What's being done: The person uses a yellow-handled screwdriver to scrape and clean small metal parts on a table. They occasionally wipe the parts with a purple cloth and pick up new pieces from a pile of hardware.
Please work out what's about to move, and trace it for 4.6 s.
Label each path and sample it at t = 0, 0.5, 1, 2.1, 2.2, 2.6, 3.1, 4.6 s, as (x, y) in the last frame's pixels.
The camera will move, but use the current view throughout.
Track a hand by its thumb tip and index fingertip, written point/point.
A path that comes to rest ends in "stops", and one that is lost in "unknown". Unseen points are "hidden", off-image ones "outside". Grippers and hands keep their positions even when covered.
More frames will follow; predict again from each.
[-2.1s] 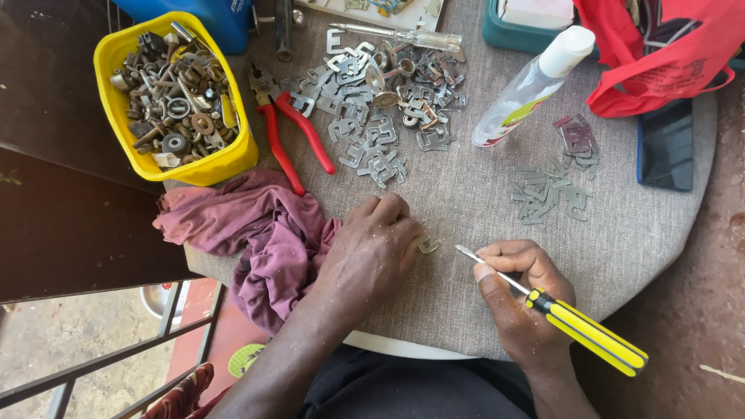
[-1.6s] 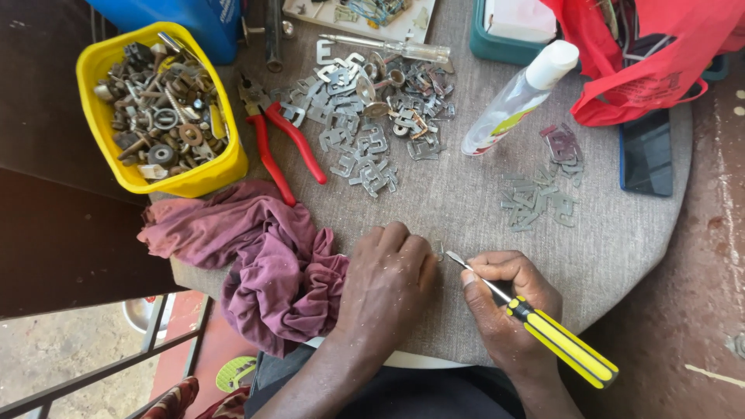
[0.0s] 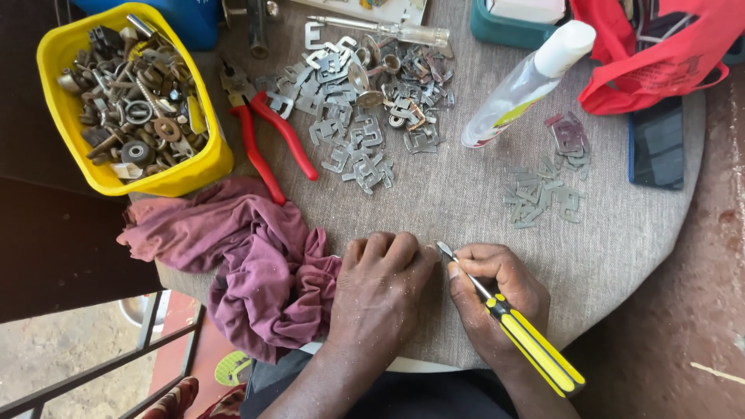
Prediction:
yellow-handled screwdriver: (509, 318) (504, 316) (503, 328) (507, 320) (505, 313) (495, 319) (504, 318) (524, 322)
left hand: (425, 275)/(425, 255) (421, 274)/(423, 256) (418, 261)/(409, 265) (419, 261)/(409, 267) (422, 263)/(409, 268) (423, 261)/(408, 267) (422, 258)/(405, 262) (414, 270)/(404, 271)

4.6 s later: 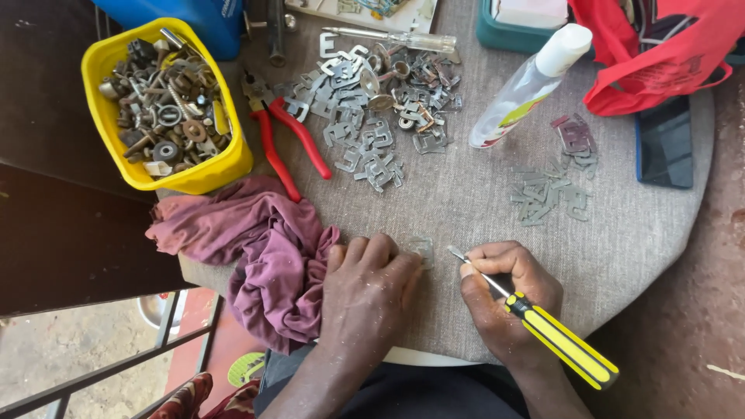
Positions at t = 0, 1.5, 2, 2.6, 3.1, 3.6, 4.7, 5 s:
yellow-handled screwdriver: (530, 315) (506, 314) (499, 302) (521, 264) (520, 255) (521, 255) (519, 318) (516, 293)
left hand: (422, 265)/(412, 267) (423, 269)/(428, 256) (425, 264)/(427, 263) (425, 265)/(423, 265) (423, 265)/(423, 263) (422, 264)/(423, 263) (421, 264)/(418, 267) (422, 265)/(417, 271)
right hand: (465, 268)/(475, 269) (446, 264)/(454, 266) (439, 264)/(448, 262) (454, 251)/(456, 248) (451, 251)/(455, 250) (449, 250)/(452, 249) (452, 274)/(459, 274) (449, 269)/(449, 268)

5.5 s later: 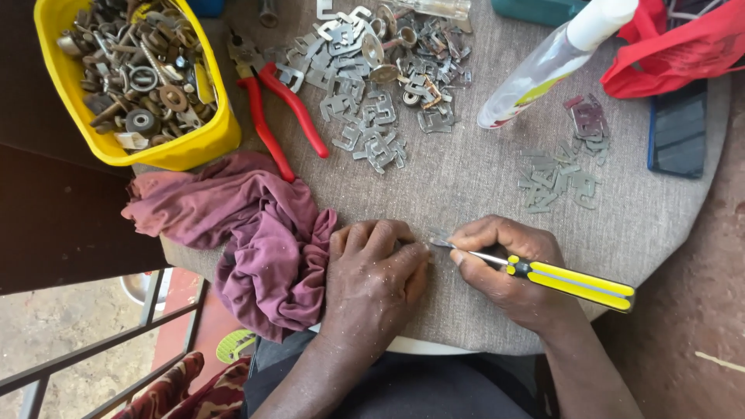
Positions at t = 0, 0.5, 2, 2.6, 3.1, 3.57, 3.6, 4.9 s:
yellow-handled screwdriver: (532, 271) (543, 283) (533, 331) (530, 330) (525, 317) (579, 321) (580, 323) (539, 308)
small flat metal plate: (432, 246) (439, 253) (434, 252) (434, 249) (432, 245) (439, 262) (441, 265) (440, 247)
right hand: (454, 257)/(457, 253) (463, 261)/(468, 258) (462, 281)/(471, 284) (459, 276)/(467, 276) (456, 264)/(464, 265) (498, 267)/(506, 272) (498, 269)/(507, 273) (464, 262)/(470, 263)

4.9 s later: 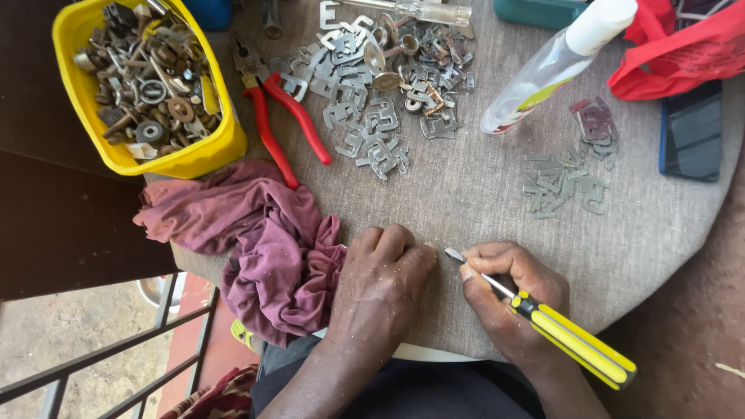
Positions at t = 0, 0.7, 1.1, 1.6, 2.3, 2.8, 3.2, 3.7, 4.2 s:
yellow-handled screwdriver: (539, 313) (525, 305) (537, 316) (543, 303) (541, 280) (536, 272) (557, 299) (524, 322) (534, 329)

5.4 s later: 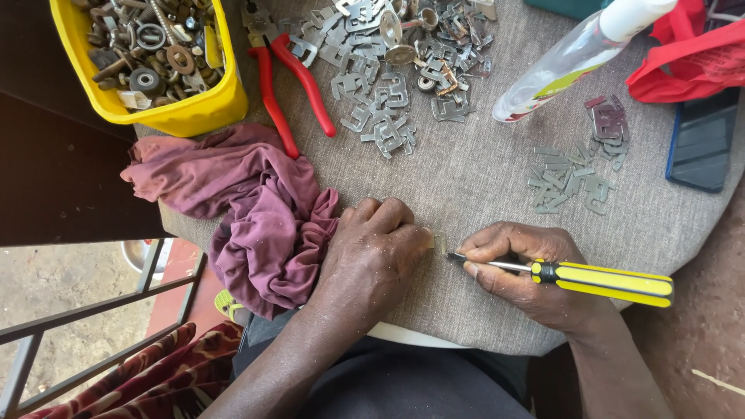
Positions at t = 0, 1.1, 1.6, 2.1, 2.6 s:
yellow-handled screwdriver: (560, 275) (573, 280) (563, 282) (558, 277) (549, 291)
right hand: (470, 273)/(473, 267) (472, 267)/(478, 265) (466, 266)/(472, 265) (465, 260)/(471, 262) (464, 251)/(468, 249)

